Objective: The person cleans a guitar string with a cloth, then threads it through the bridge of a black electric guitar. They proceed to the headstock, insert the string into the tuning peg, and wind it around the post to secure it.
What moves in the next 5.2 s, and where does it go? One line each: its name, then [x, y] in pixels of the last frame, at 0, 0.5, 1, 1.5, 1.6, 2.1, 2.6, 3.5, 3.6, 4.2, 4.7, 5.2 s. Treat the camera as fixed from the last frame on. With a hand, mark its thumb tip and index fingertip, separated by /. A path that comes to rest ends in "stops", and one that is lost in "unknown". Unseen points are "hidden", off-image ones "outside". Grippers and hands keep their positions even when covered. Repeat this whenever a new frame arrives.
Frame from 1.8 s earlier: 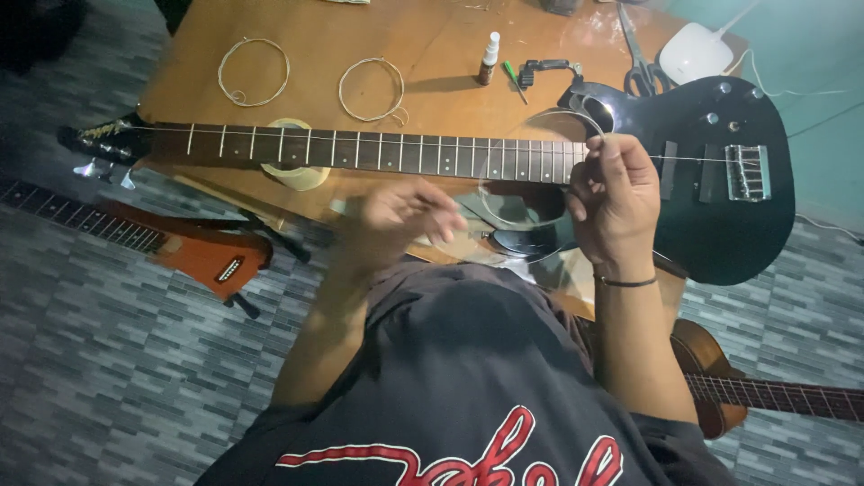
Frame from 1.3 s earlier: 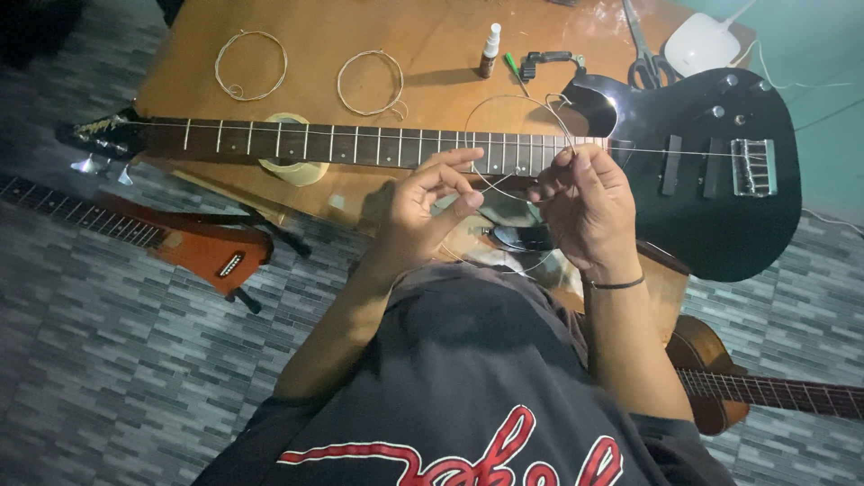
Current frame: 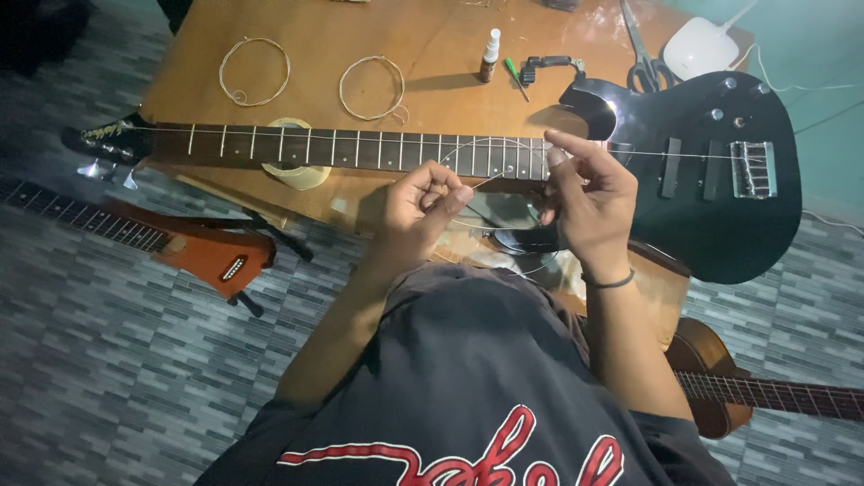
loose metal guitar string: [493, 227] [480, 225] [487, 215] [481, 227] [481, 228] [468, 217] [478, 235] [496, 307] [494, 299] [437, 274] [464, 251] [461, 207]
left hand: [466, 191]/[459, 197] [453, 180]/[451, 187] [431, 168]/[430, 175] [421, 166]/[423, 177] [415, 165]/[419, 173] [364, 147]/[376, 164] [378, 154]/[388, 166] [463, 226]/[460, 224] [456, 215]/[452, 214] [467, 232]/[455, 211] [465, 202]/[466, 198] [448, 192]/[452, 192]
right hand: [555, 156]/[549, 134] [505, 200]/[520, 171] [614, 146]/[581, 129] [576, 151]/[553, 161] [559, 157]/[540, 168] [559, 170]/[548, 165] [602, 194]/[584, 185] [628, 196]/[631, 206] [614, 194]/[611, 198] [483, 204]/[481, 205] [478, 202]/[483, 194] [467, 205]/[468, 197]

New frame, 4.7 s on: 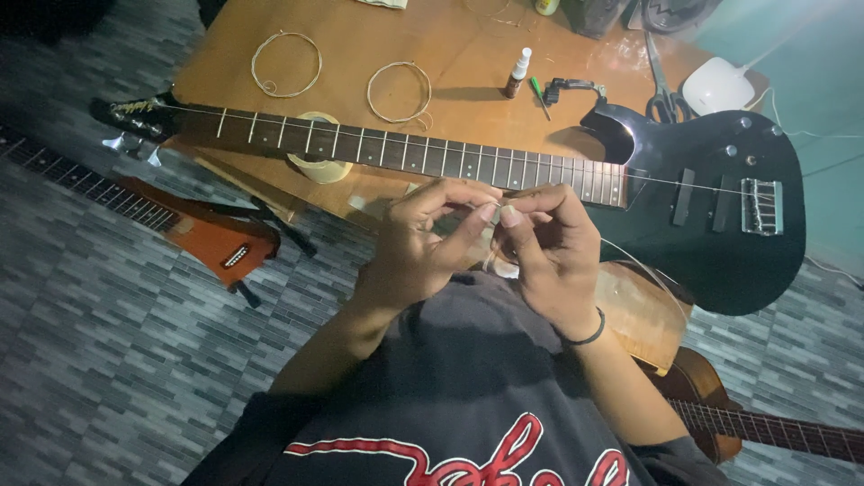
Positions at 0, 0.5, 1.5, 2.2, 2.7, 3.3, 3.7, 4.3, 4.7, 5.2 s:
loose metal guitar string: [489, 257] [492, 213] [489, 264] [527, 287] [522, 216] [507, 210] [495, 263] [464, 252] [472, 246] [508, 258]
grey-green cleaning cloth: [506, 217] [506, 217] [506, 217] [506, 217] [506, 217] [506, 217] [506, 217] [395, 241] [422, 232] [475, 197]
left hand: [497, 209]/[498, 206] [482, 198]/[484, 198] [496, 229]/[497, 217] [496, 224]/[491, 225] [516, 215]/[520, 211] [498, 209]/[503, 214] [451, 189]/[450, 195] [407, 167]/[412, 172] [421, 170]/[427, 179] [477, 183]/[478, 186]
right hand: [506, 211]/[510, 204] [498, 212]/[500, 205] [513, 213]/[514, 204] [502, 231]/[504, 227] [514, 216]/[527, 205] [503, 214]/[507, 208] [518, 188]/[511, 192] [420, 238]/[423, 205] [443, 202]/[439, 193] [492, 194]/[504, 181]

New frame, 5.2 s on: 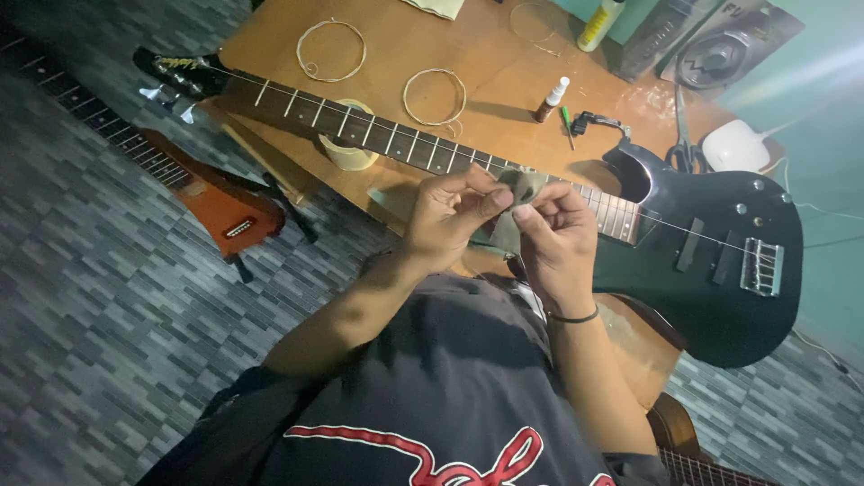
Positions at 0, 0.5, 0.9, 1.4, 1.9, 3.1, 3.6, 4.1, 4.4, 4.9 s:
loose metal guitar string: [524, 270] [539, 292] [531, 309] [523, 316] [519, 310] [535, 344] [522, 323] [514, 317] [513, 311] [517, 319]
grey-green cleaning cloth: [517, 200] [530, 228] [523, 261] [538, 257] [547, 244] [534, 278] [552, 276] [541, 266] [555, 286] [556, 273]
left hand: [508, 193]/[507, 197] [527, 216]/[523, 216] [533, 228]/[534, 228] [537, 230]/[526, 240] [534, 231]/[526, 230] [543, 254]/[525, 256] [546, 259]/[526, 258] [539, 256]/[535, 258] [547, 255]/[542, 257] [544, 259]/[537, 263]
right hand: [518, 207]/[531, 197] [522, 221]/[524, 227] [533, 238]/[512, 251] [542, 242]/[557, 258] [553, 247]/[555, 248] [548, 272]/[525, 276] [550, 267]/[534, 281] [545, 252]/[548, 273] [559, 251]/[543, 279] [549, 262]/[555, 287]

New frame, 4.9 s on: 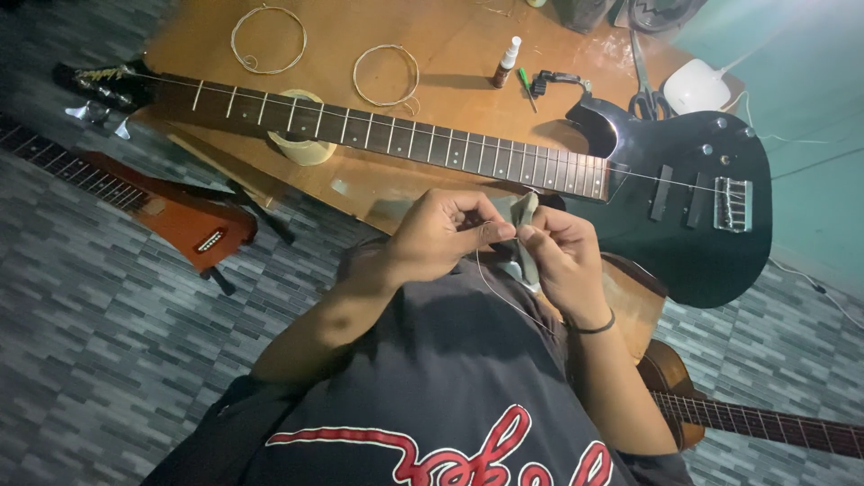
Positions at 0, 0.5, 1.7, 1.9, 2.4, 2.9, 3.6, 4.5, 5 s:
loose metal guitar string: [494, 292] [492, 291] [484, 290] [461, 259] [464, 271] [480, 285] [476, 219] [500, 219] [471, 211]
grey-green cleaning cloth: [524, 240] [518, 249] [504, 253] [492, 269] [502, 270] [495, 209] [477, 209] [459, 217] [459, 217]
left hand: [512, 228]/[507, 233] [510, 243]/[501, 243] [513, 240]/[502, 244] [510, 238]/[502, 242] [511, 241]/[502, 249] [479, 209]/[462, 219] [466, 187]/[466, 198] [493, 197]/[482, 201] [503, 220]/[512, 211]
right hand: [519, 230]/[528, 254] [514, 239]/[519, 259] [508, 246]/[506, 261] [515, 247]/[495, 255] [503, 243]/[498, 264] [511, 211]/[504, 230] [483, 205]/[479, 206] [484, 222]/[501, 207] [480, 236]/[489, 246]

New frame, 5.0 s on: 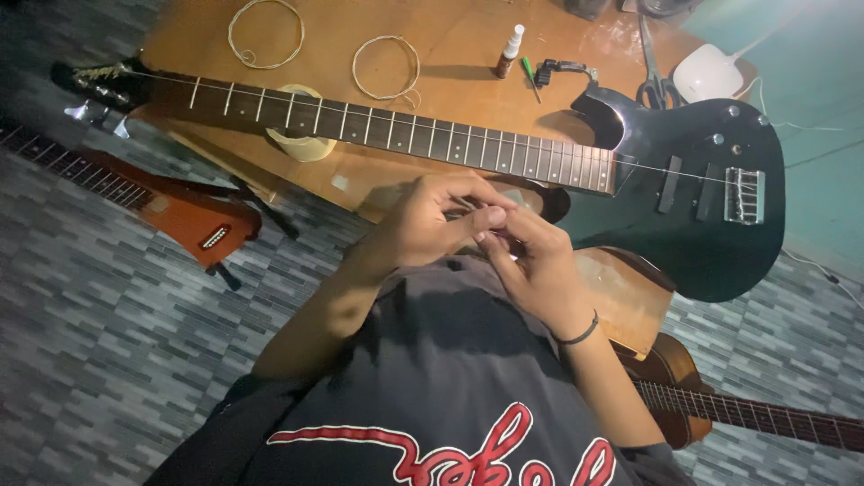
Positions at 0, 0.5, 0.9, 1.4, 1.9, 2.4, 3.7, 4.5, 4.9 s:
loose metal guitar string: [473, 208] [497, 208] [509, 244] [490, 224] [500, 203] [500, 216] [783, 239] [719, 280] [716, 264]
left hand: [505, 217]/[515, 208] [496, 215]/[498, 207] [510, 232]/[501, 199] [503, 221]/[504, 218] [498, 197]/[499, 200] [493, 194]/[494, 209] [752, 256]/[746, 234] [739, 217]/[765, 186] [740, 218]/[765, 185]
right hand: [482, 233]/[492, 243] [497, 215]/[493, 214] [511, 206]/[506, 206] [496, 213]/[489, 212] [515, 207]/[509, 201] [518, 213]/[510, 209] [807, 230]/[800, 229] [791, 188]/[798, 193] [796, 193]/[802, 198]

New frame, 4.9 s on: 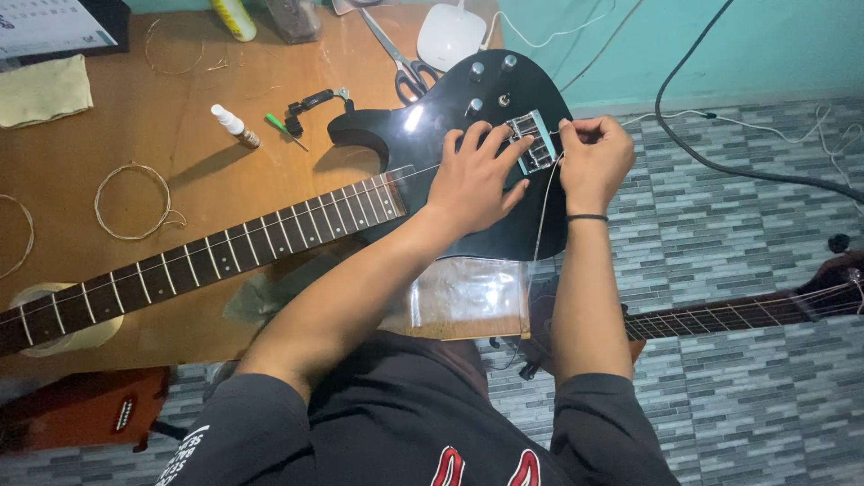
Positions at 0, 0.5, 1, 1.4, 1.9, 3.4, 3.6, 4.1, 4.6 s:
left hand: [522, 183]/[526, 142] [523, 183]/[527, 143] [522, 185]/[525, 145] [521, 184]/[524, 144] [519, 185]/[523, 144] [522, 186]/[523, 145] [525, 188]/[523, 146] [536, 196]/[523, 144] [540, 200]/[523, 145]
right hand: [568, 126]/[574, 128] [566, 129]/[573, 129] [561, 144]/[561, 143] [559, 143]/[556, 139] [557, 136]/[550, 133] [551, 119]/[551, 116] [554, 118]/[555, 113] [551, 119]/[552, 119] [555, 127]/[557, 125]

